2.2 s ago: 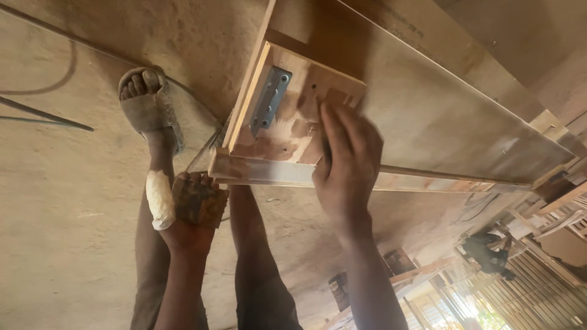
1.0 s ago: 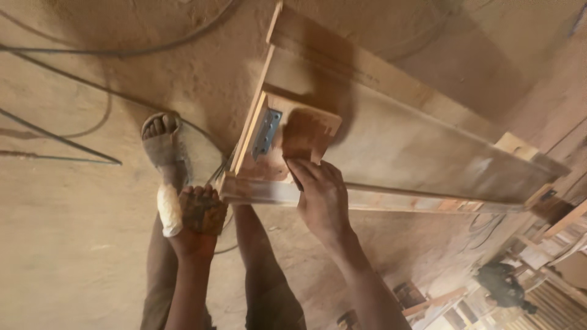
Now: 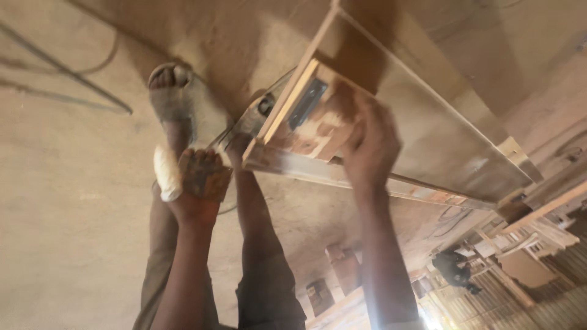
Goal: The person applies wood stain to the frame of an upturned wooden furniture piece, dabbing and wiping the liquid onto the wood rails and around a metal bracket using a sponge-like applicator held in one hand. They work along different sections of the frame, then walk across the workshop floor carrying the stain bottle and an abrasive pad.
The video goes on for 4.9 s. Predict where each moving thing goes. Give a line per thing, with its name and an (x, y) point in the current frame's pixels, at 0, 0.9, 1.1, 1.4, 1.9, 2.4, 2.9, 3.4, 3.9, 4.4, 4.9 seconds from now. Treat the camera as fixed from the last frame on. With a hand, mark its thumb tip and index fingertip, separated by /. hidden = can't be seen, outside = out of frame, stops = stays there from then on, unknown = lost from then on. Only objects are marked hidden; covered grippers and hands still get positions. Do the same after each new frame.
dark stained square scraper plate: (205, 180) (212, 186) (214, 185) (216, 184) (221, 183) (222, 187) (222, 186) (222, 186) (217, 184) (219, 188) (208, 192)
putty-smeared scraper plate with blue patches: hidden (341, 134) (313, 165) (316, 174) (327, 168) (339, 162) (336, 165) (337, 162) (339, 159) (341, 156) (334, 177)
left hand: (170, 161)/(189, 155) (179, 165)/(199, 160) (180, 162)/(200, 159) (184, 164)/(202, 158) (186, 167)/(209, 158) (187, 167)/(209, 160) (186, 166)/(209, 160) (187, 167)/(208, 161) (183, 171)/(203, 163) (189, 173)/(207, 169) (174, 175)/(193, 169)
right hand: (356, 121)/(355, 94) (339, 115)/(337, 101) (320, 154)/(313, 137) (320, 177)/(303, 146) (274, 211)/(244, 182) (335, 171)/(346, 110) (350, 166)/(332, 125) (346, 110)/(346, 98) (341, 157)/(334, 143) (352, 138)/(350, 125) (337, 177)/(353, 146)

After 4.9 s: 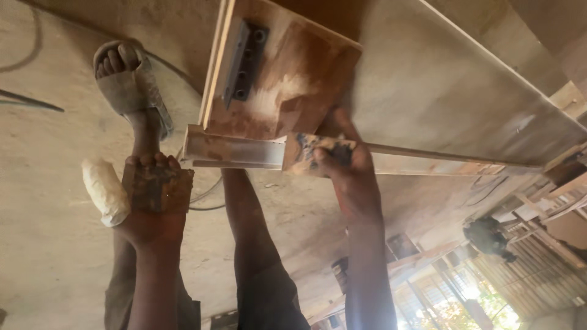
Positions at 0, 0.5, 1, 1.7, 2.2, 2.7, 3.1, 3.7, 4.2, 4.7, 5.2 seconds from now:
dark stained square scraper plate: (160, 189) (161, 190) (162, 189) (166, 185) (170, 185) (169, 183) (170, 184) (175, 182) (173, 181) (169, 178) (169, 175)
putty-smeared scraper plate with blue patches: (316, 155) (364, 109) (309, 169) (362, 139) (359, 74) (312, 147) (367, 78) (296, 166) (318, 84) outside outside
left hand: (110, 173)/(135, 163) (111, 176)/(139, 161) (111, 173)/(142, 158) (113, 170)/(144, 156) (121, 168)/(149, 155) (121, 167)/(146, 154) (124, 170)/(147, 155) (127, 166)/(152, 155) (126, 163)/(149, 152) (122, 162)/(144, 151) (121, 161)/(143, 148)
right hand: (317, 155)/(339, 112) (361, 112)/(364, 96) (339, 162)/(331, 179) (367, 135)/(357, 122) (360, 70)/(358, 51) (313, 135)/(303, 119) (367, 88)/(359, 50) (298, 163)/(292, 144) (312, 55)/(292, 14) (305, 29)/(288, 7) (326, 18)/(302, 12)

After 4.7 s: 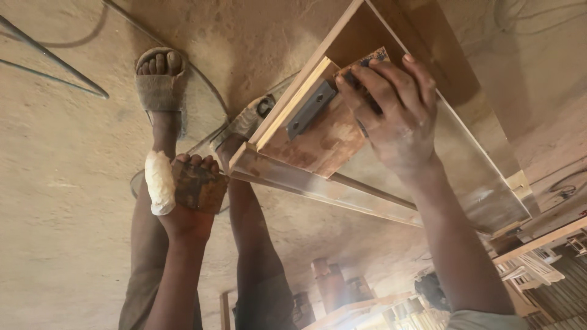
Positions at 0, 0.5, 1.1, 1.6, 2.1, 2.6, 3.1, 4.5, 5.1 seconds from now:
dark stained square scraper plate: (199, 190) (199, 187) (202, 188) (202, 189) (201, 185) (211, 182) (214, 183) (204, 192) (205, 205)
putty-smeared scraper plate with blue patches: (365, 73) (374, 72) (379, 67) (332, 146) (291, 213) (320, 179) (296, 179) (283, 228) (276, 216)
left hand: (162, 167)/(184, 161) (161, 166)/(183, 158) (166, 167)/(187, 160) (164, 167)/(187, 159) (168, 166)/(188, 159) (185, 153)/(202, 151) (191, 156)/(208, 153) (179, 163)/(195, 158) (188, 173)/(190, 162)
right hand: (351, 101)/(346, 85) (368, 97)/(355, 91) (386, 106)/(355, 99) (398, 141)/(371, 114) (286, 214)/(277, 198) (312, 179)/(308, 166) (297, 184)/(300, 160) (294, 232)/(297, 221) (291, 223)/(283, 203)

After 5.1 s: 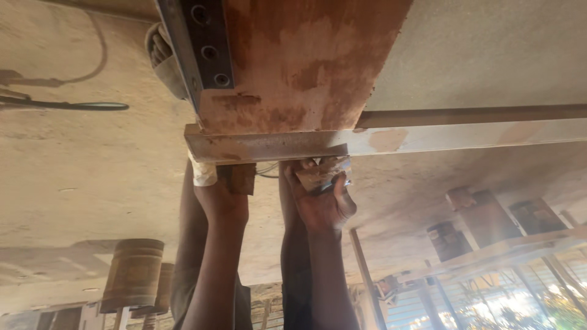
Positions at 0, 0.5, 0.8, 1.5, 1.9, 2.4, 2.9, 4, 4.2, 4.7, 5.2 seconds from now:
dark stained square scraper plate: (238, 179) (226, 183) (226, 182) (230, 181) (242, 172) (252, 163) (147, 211) hidden hidden hidden hidden
putty-smeared scraper plate with blue patches: (324, 173) (315, 177) (313, 176) (288, 189) (291, 180) (314, 171) (327, 155) hidden hidden hidden hidden
left hand: (200, 152)/(208, 136) (193, 150)/(209, 133) (189, 152)/(211, 134) (198, 155)/(213, 143) (210, 139)/(230, 134) (231, 128)/(243, 132) (96, 180)/(116, 167) unknown
right hand: (346, 179)/(333, 154) (337, 180)/(326, 160) (334, 182)/(324, 162) (310, 195)/(301, 169) (312, 183)/(299, 172) (338, 169)/(328, 165) (355, 155)/(347, 131) unknown

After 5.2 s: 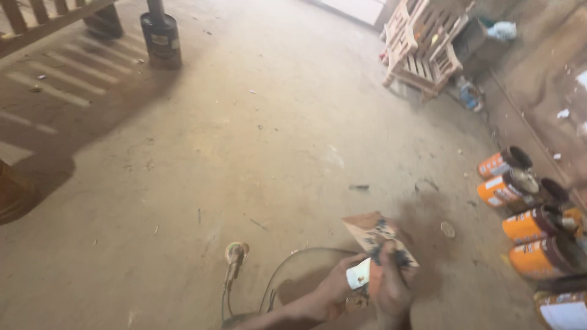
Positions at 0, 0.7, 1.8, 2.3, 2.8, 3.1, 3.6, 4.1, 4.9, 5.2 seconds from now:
dark stained square scraper plate: (358, 301) hidden (368, 304) (369, 290) (366, 251) (363, 248) (358, 255) (356, 255) (353, 281) (358, 279)
putty-smeared scraper plate with blue patches: (378, 238) (347, 279) outside outside outside outside (395, 322) outside outside outside
left hand: (375, 269)/(382, 259) (355, 302)/(360, 292) (371, 258)/(392, 266) (362, 265)/(386, 247) (385, 272)/(387, 248) (385, 271)/(382, 245) (378, 278)/(374, 253) (373, 276)/(366, 249) (366, 262)/(372, 244) (369, 259)/(375, 240)
right hand: (391, 247)/(387, 226) (362, 284)/(351, 267) outside outside outside outside/(467, 325) outside/(388, 318) outside/(326, 325) outside outside

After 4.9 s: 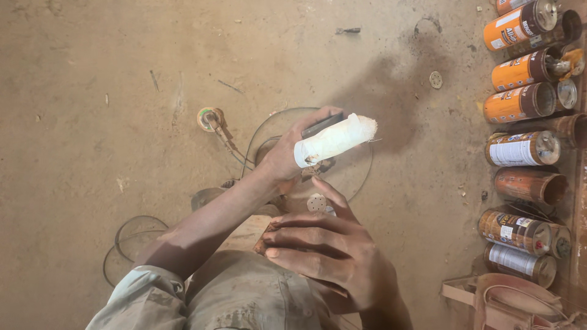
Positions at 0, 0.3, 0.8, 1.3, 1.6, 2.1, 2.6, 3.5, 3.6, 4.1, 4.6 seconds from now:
dark stained square scraper plate: (321, 163) (326, 164) (327, 123) (327, 163) (324, 161) (326, 161) (318, 120) (311, 133) (313, 130) (321, 135) (295, 145)
putty-smeared scraper plate with blue patches: (269, 241) (261, 245) (254, 260) (267, 251) (268, 247) (252, 256) (259, 233) (315, 206) (325, 196) (403, 229) (305, 204)
left hand: (338, 143)/(348, 120) (341, 143)/(353, 117) (350, 149)/(359, 116) (337, 122)/(359, 108) (328, 114)/(358, 113) (336, 130)/(352, 108) (339, 139)/(342, 108) (328, 157)/(327, 126) (327, 153)/(325, 125) (341, 155)/(344, 131) (301, 171)/(302, 168)
right hand: (290, 265)/(272, 255) (288, 269)/(266, 262) (281, 274)/(256, 266) (298, 271)/(274, 271) (301, 266)/(272, 261) (278, 269)/(258, 271) (287, 249)/(268, 245) (329, 214)/(312, 199) (338, 202)/(323, 183) (428, 226)/(436, 213) (319, 206)/(315, 183)

